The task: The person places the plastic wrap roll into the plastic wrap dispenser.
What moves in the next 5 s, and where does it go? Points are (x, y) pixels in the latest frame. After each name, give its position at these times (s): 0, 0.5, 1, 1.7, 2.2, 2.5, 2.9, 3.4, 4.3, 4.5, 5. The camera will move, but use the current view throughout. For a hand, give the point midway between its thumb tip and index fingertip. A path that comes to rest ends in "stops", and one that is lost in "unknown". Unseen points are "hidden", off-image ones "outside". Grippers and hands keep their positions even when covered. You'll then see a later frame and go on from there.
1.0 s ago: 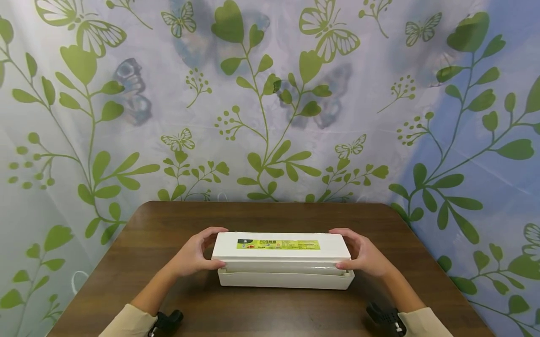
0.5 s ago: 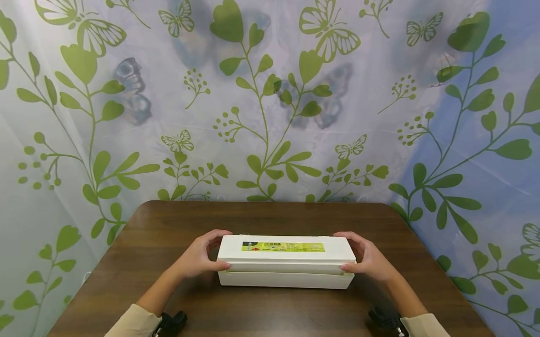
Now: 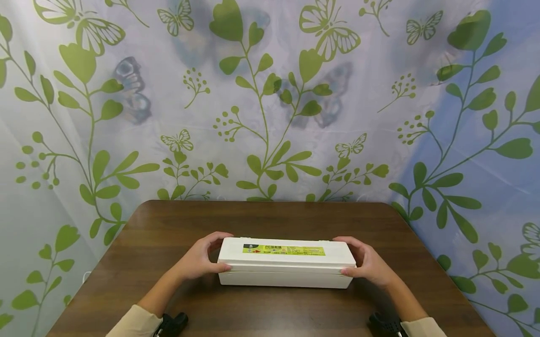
left hand: (235, 254) (235, 257) (237, 264) stops
right hand: (343, 256) (344, 258) (348, 263) stops

